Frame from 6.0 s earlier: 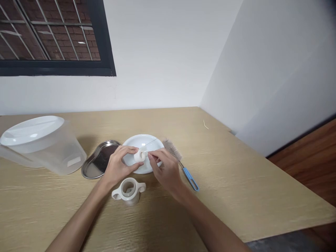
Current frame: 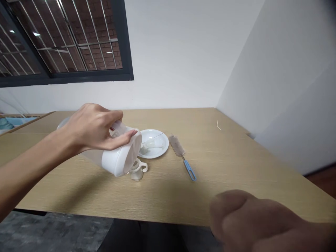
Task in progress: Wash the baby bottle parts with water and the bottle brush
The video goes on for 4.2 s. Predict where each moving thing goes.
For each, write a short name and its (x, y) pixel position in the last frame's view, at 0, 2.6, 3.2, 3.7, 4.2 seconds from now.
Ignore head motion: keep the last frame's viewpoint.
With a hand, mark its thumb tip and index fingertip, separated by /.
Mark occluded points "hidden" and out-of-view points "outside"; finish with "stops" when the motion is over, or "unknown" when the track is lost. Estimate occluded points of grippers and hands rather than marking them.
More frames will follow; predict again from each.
translucent pitcher with white lid: (105, 150) (114, 148) (97, 134) (118, 127) (145, 128)
left hand: (131, 132)/(109, 132) (133, 132)/(112, 129) (100, 104)/(87, 115) (133, 113)/(118, 113) (164, 118)/(154, 115)

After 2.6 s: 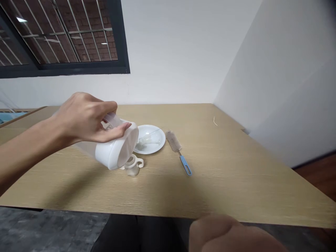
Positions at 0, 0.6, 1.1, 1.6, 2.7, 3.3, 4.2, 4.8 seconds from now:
translucent pitcher with white lid: (106, 144) (87, 128) (112, 121) (141, 123) (144, 121) (128, 126) (122, 127) (137, 118)
left hand: (126, 127)/(104, 123) (89, 96)/(75, 109) (128, 107)/(111, 107) (161, 113)/(150, 110) (164, 110)/(152, 110) (149, 111)/(136, 112) (143, 114)/(129, 113) (156, 107)/(143, 107)

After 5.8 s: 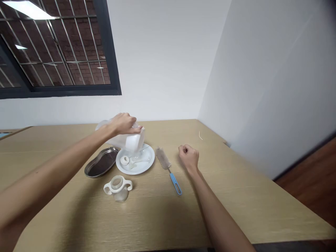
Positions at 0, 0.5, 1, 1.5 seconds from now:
translucent pitcher with white lid: (124, 139) (121, 150) (128, 136) (115, 148)
left hand: (141, 128)/(130, 128) (136, 135)/(123, 135) (138, 124)/(129, 125) (130, 133)/(118, 132)

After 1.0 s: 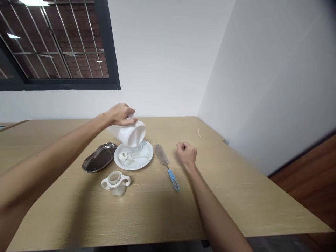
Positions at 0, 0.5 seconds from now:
translucent pitcher with white lid: (126, 132) (113, 143)
left hand: (136, 120)/(127, 120) (128, 128)/(116, 127)

